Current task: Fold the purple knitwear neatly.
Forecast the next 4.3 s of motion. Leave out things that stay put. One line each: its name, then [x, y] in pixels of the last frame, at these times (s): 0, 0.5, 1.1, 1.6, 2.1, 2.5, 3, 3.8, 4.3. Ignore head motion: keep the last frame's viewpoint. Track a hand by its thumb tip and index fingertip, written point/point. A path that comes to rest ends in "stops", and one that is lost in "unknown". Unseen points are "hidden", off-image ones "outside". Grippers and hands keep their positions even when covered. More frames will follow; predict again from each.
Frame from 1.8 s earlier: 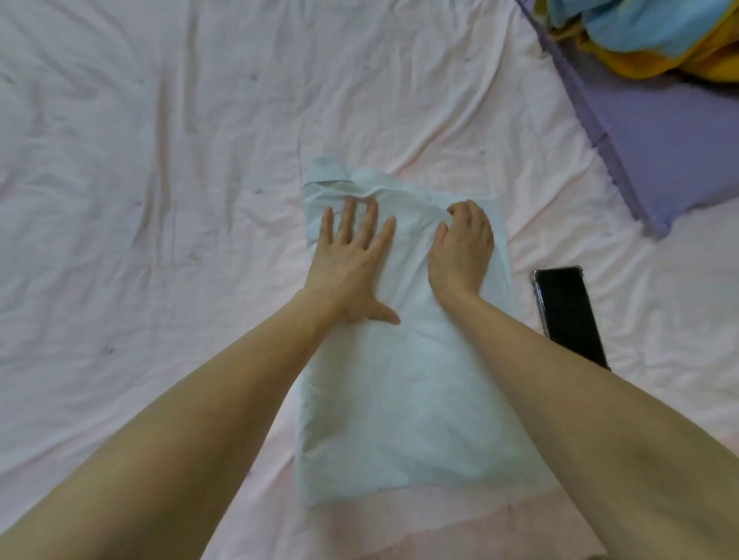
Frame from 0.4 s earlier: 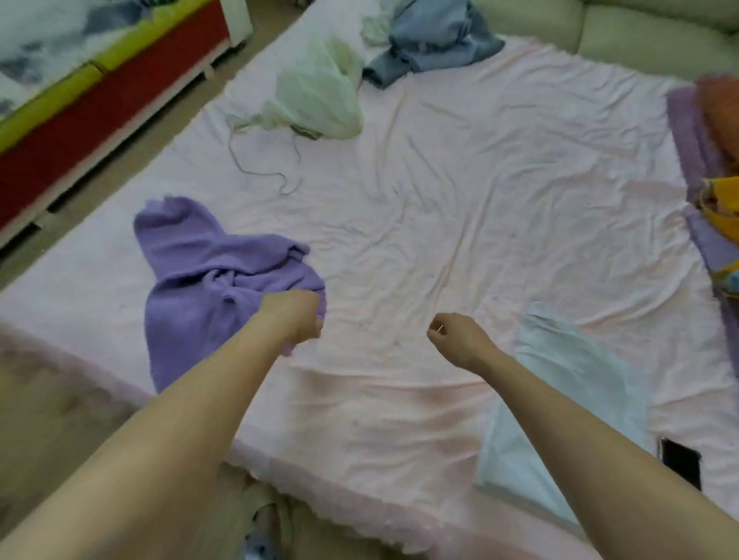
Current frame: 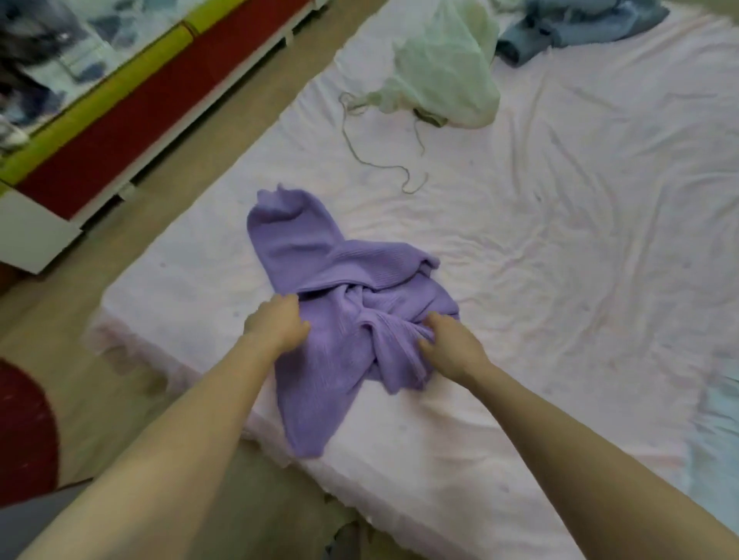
purple knit cardigan: [346, 309] [298, 298] [633, 333] hidden [705, 141] [524, 248] [502, 332] [378, 418] [400, 325]
left hand: [305, 322]/[291, 306] [322, 308]/[329, 308] [417, 268]/[416, 290] outside [425, 260]/[420, 236] [455, 203]/[448, 222] [323, 257]/[326, 247] [325, 241]/[339, 240] [399, 241]/[395, 251]
right hand: [421, 338]/[427, 334] [349, 344]/[337, 268] [698, 257]/[694, 224] outside outside [687, 26]/[625, 34] [692, 302]/[681, 284] [612, 342]/[598, 329] [519, 317]/[512, 323]

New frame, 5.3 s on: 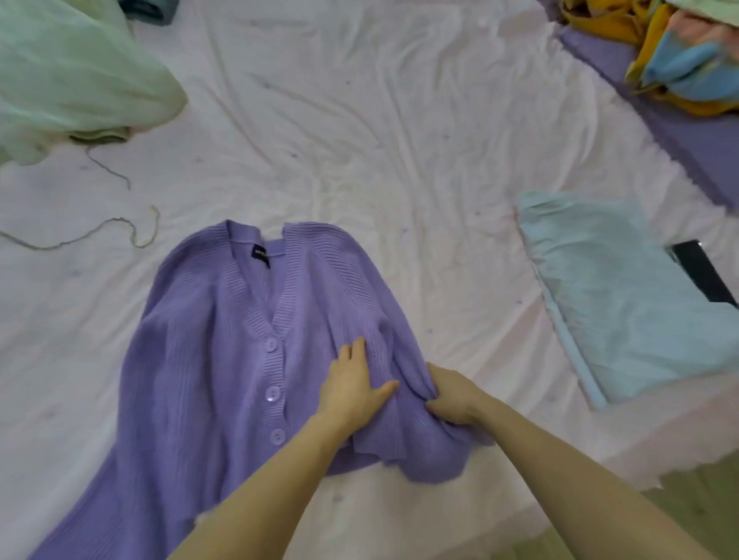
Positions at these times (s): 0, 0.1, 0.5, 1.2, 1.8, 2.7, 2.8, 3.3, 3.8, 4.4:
purple knit cardigan: [271, 369] [277, 364] [290, 357] [283, 362] [289, 360] [244, 379] [231, 382] [189, 376] [264, 366] [262, 375]
left hand: [395, 378]/[361, 335] [395, 376]/[366, 335] [418, 371]/[410, 345] [358, 374]/[369, 377] [397, 418]/[400, 413] [61, 514]/[64, 519] [11, 483]/[16, 490] outside [190, 486]/[172, 446] [159, 467]/[150, 464]
right hand: [426, 410]/[417, 381] [451, 374]/[438, 360] [479, 319]/[477, 307] [416, 394]/[409, 371] [448, 409]/[439, 404] [112, 449]/[96, 431] [105, 434]/[99, 420] [66, 394]/[68, 376] [252, 490]/[229, 447] [242, 432]/[243, 439]

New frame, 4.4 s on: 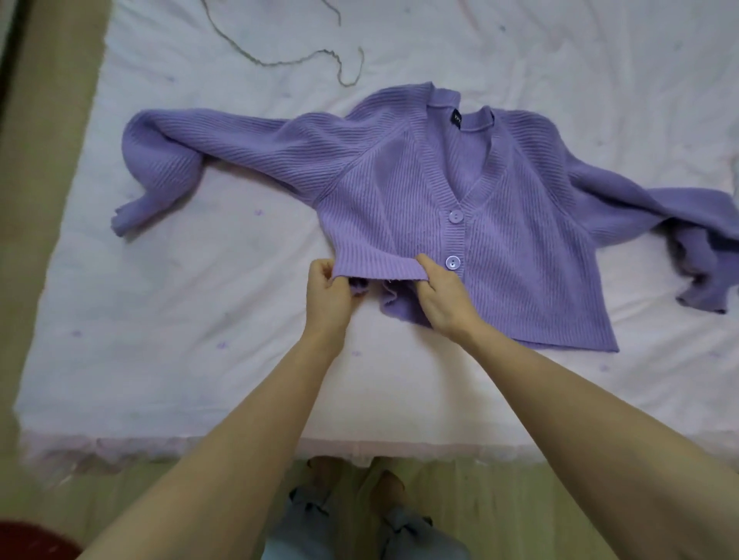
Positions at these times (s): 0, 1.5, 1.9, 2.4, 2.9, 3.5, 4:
purple knit cardigan: [456, 225] [400, 244] [386, 225] [398, 196] [413, 217] [429, 227] [434, 236]
left hand: [346, 278]/[343, 272] [303, 214]/[299, 231] [299, 183]/[293, 180] [282, 223]/[262, 228] [244, 245]/[241, 233] [375, 125]/[376, 114] [468, 186]/[434, 116]
right hand: [415, 275]/[414, 282] [333, 149]/[323, 136] [328, 101]/[324, 91] [315, 153]/[316, 109] [332, 318]/[336, 288] [474, 130]/[467, 112] [527, 129]/[538, 127]

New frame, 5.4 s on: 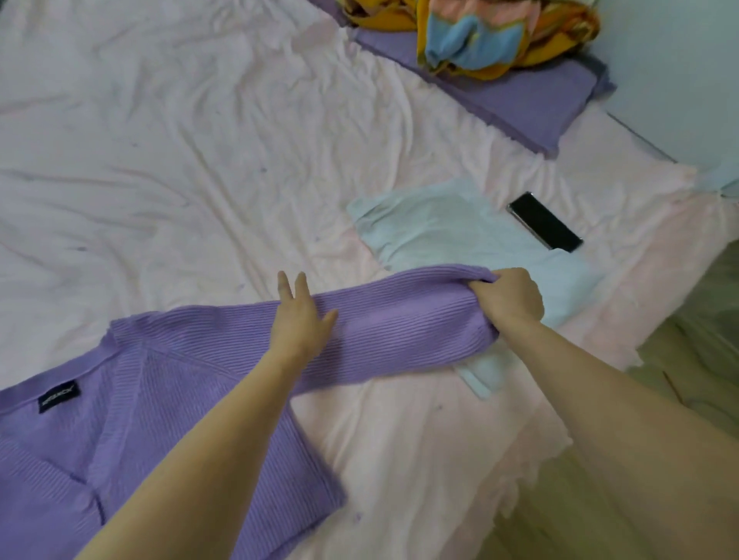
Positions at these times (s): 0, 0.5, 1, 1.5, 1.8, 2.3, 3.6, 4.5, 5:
purple knit cardigan: [133, 427] [154, 440] [179, 438] [83, 512] [89, 522] [86, 495] [54, 538] outside outside
left hand: [336, 310]/[303, 277] [386, 366]/[375, 315] [393, 310]/[375, 308] [308, 512]/[290, 455] [296, 492]/[300, 474] [275, 299]/[304, 328] outside outside outside
right hand: [471, 277]/[478, 295] [469, 302]/[499, 307] [475, 307]/[486, 302] [396, 316]/[403, 304] [373, 352]/[382, 339] [325, 329]/[319, 319] [162, 509]/[130, 468] outside outside

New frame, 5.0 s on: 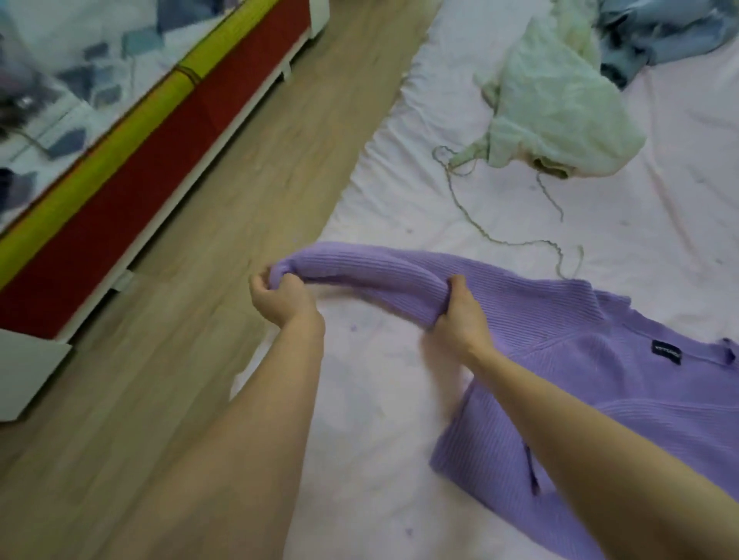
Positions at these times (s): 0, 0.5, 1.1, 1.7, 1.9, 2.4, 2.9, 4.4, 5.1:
purple knit cardigan: [612, 404] [590, 386] [585, 386] [580, 384] [585, 368] [667, 425] [673, 462] [684, 462] [656, 446]
left hand: [287, 278]/[277, 265] [299, 256]/[294, 255] [305, 296]/[307, 291] [313, 283]/[299, 288] [326, 265]/[314, 271] [658, 316]/[658, 285] [665, 406]/[654, 354] [550, 434]/[533, 400] [495, 360]/[489, 356]
right hand: [441, 313]/[443, 291] [417, 317]/[411, 308] [405, 338]/[400, 333] [407, 294]/[407, 272] [399, 294]/[400, 279] [625, 251]/[613, 261] outside [658, 535]/[625, 495] [529, 282]/[531, 279]

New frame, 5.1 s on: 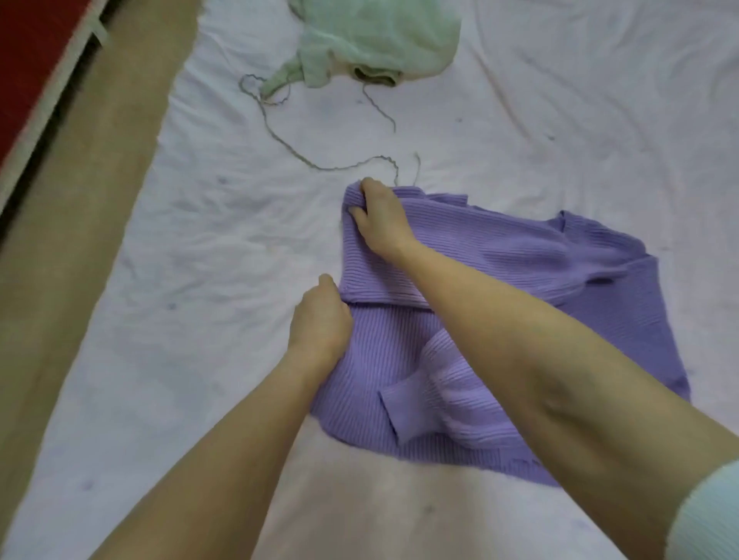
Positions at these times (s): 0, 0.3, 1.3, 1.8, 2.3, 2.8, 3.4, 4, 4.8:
purple knit cardigan: [497, 335] [496, 331] [586, 336] [594, 345] [602, 346] [596, 353] [665, 441] [630, 417] outside
left hand: [334, 298]/[331, 296] [345, 323]/[330, 330] [678, 383]/[641, 327] [613, 339]/[585, 288] [591, 404]/[578, 345] [560, 387]/[507, 375] [703, 489]/[676, 506] [629, 357]/[559, 294] outside/[708, 345]
right hand: [358, 206]/[361, 203] [330, 226]/[353, 197] [666, 253]/[652, 239] [675, 282]/[669, 269] [675, 375]/[683, 382] [650, 456]/[632, 471] outside [695, 479]/outside outside

